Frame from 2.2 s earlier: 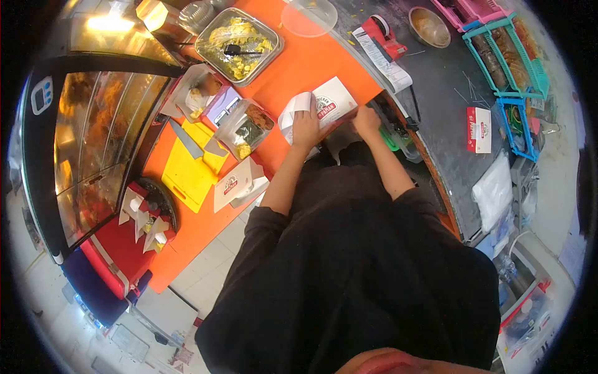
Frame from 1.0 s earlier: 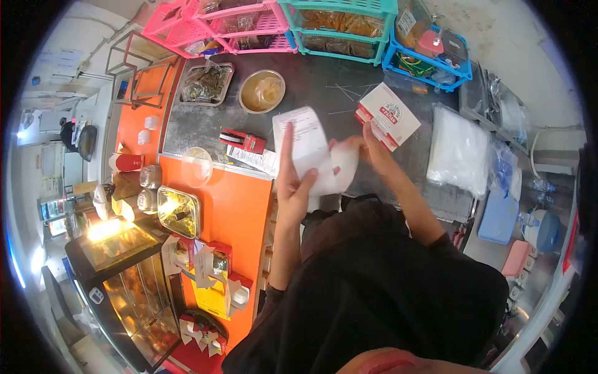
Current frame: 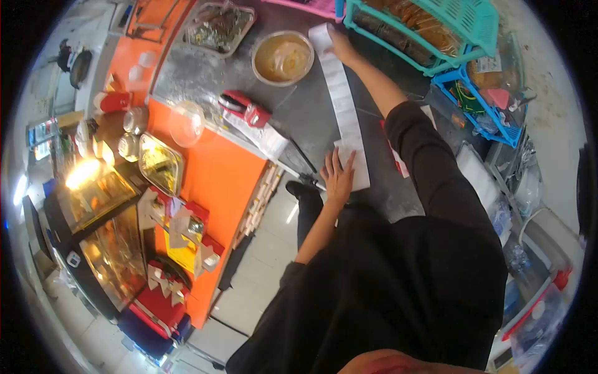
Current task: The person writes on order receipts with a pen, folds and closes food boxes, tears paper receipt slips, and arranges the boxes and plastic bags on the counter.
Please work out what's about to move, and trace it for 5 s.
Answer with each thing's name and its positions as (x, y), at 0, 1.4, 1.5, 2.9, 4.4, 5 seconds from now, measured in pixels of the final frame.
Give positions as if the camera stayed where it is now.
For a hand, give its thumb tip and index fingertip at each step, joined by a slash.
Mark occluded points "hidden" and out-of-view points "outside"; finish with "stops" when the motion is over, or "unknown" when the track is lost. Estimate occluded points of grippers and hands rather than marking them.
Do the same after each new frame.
black pen: (303, 155) (246, 142) (244, 137) (268, 122) hidden hidden
left hand: (350, 171)/(351, 152) (252, 143)/(232, 129) (251, 141)/(232, 129) (253, 141)/(234, 127) (215, 181)/(211, 171) (188, 324)/(187, 321)
right hand: (319, 49)/(325, 26) (234, 151)/(239, 148) (235, 137)/(241, 140) (250, 115)/(255, 118) (233, 146)/(220, 143) (164, 277)/(164, 273)

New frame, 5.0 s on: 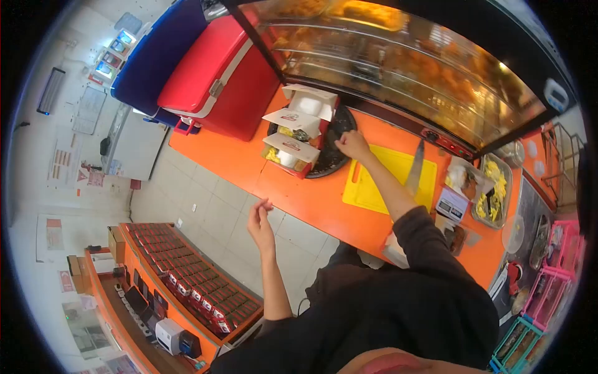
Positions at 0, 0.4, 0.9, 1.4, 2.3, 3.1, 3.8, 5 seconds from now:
red and white food box: (296, 125) (292, 127) (294, 122) (378, 136) (474, 281) (473, 282) (472, 276) (475, 262)
left hand: (262, 207)/(266, 201) (266, 132)/(261, 128) (277, 124)/(277, 119) (346, 137)/(338, 131) (470, 265)/(479, 254) (457, 292)/(484, 271) (460, 285)/(481, 267) (473, 340)/(473, 337)
right hand: (339, 139)/(342, 138) (310, 143)/(315, 149) (319, 132)/(321, 138) (411, 173)/(407, 174) (491, 287)/(495, 282) (464, 301)/(488, 274) (469, 302)/(483, 288) (475, 345)/(478, 345)

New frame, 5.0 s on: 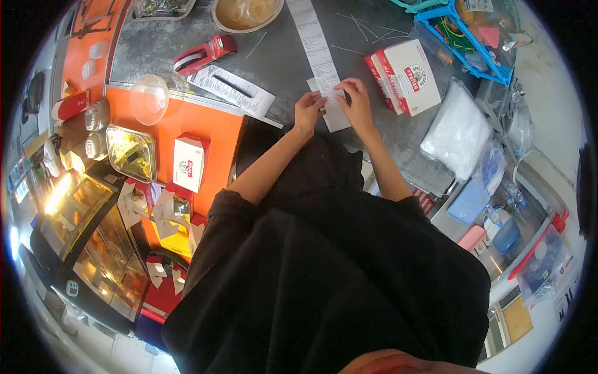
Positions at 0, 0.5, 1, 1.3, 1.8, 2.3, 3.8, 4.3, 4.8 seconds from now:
long white label strip: (320, 58) (315, 54) (314, 52) (309, 43) stops
red and white food box: (191, 163) (191, 163) (191, 163) (191, 163) (191, 163) (190, 162) (192, 159) (394, 71) (425, 81)
small white printed label: hidden (327, 85) (357, 57) (296, 97) (191, 179) (203, 167) hidden hidden hidden
left hand: (325, 99)/(323, 94) (322, 96)/(323, 92) (318, 92)/(315, 88) (279, 105)/(289, 104) (187, 188)/(191, 183) (202, 178)/(169, 174) (203, 190)/(172, 189) (218, 180)/(208, 172) (234, 110)/(214, 100)
right hand: (337, 97)/(338, 88) (327, 92)/(327, 89) (353, 68)/(358, 64) (294, 118)/(294, 115) (188, 176)/(191, 148) (197, 165)/(203, 145) (194, 171)/(173, 179) (385, 103)/(405, 50) (283, 82)/(285, 73)

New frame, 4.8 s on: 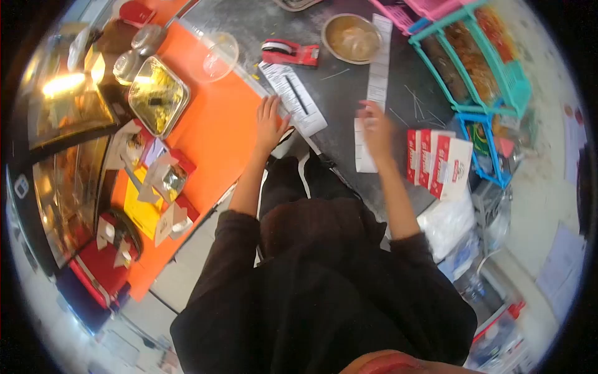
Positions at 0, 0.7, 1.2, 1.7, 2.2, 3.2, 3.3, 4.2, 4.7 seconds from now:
black pen: (297, 94) (308, 94) (306, 101) (318, 97) (308, 104) (303, 104) (298, 96) (301, 102) (301, 102)
red and white food box: (168, 178) (168, 178) (168, 178) (168, 178) (168, 178) (168, 178) (168, 178) (204, 161) (215, 163)
right hand: (358, 116)/(361, 110) (303, 80)/(290, 90) (286, 87)/(288, 90) (302, 81)/(304, 85) (289, 88)/(290, 91) (303, 102)/(292, 91) (297, 103)/(287, 91) (222, 146)/(213, 132) (232, 170)/(205, 149)

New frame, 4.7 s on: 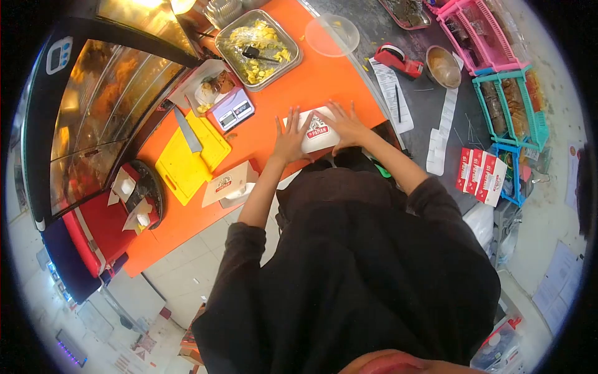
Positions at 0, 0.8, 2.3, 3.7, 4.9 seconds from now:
red and white food box: (316, 130) (315, 121) (315, 112) stops
small white printed label: hidden hidden (446, 137) (426, 122) (327, 128)
left hand: (311, 151)/(311, 116) (318, 141)/(316, 113) (441, 141)/(437, 137) (414, 121)/(413, 122) (317, 128)/(312, 132)
right hand: (335, 142)/(318, 112) (337, 134)/(331, 109) (449, 139)/(453, 134) (430, 129)/(442, 122) (330, 124)/(352, 116)

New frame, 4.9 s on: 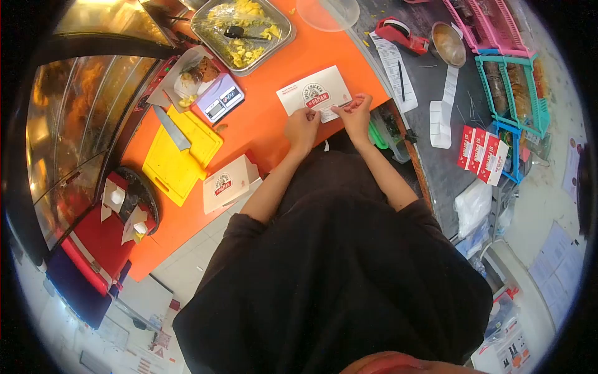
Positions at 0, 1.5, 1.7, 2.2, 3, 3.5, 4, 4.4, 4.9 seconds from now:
black pen: (402, 81) (402, 81) (402, 81) (402, 81) (419, 75) (414, 100) (427, 99) (418, 102) (412, 104)
red and white food box: (314, 94) (312, 91) (315, 92) (518, 157) (501, 158) stops
left hand: (319, 114)/(313, 117) (309, 114)/(316, 86) (309, 131)/(281, 99) (364, 113)/(368, 103) (399, 92)/(388, 65) (400, 92)/(387, 65) unknown
right hand: (333, 107)/(355, 97) (329, 107)/(322, 78) (317, 117)/(286, 91) (507, 160)/(529, 153) (421, 74)/(422, 73) (404, 85)/(404, 87) (420, 82)/(418, 84) (409, 83)/(409, 86) (402, 86)/(402, 88)

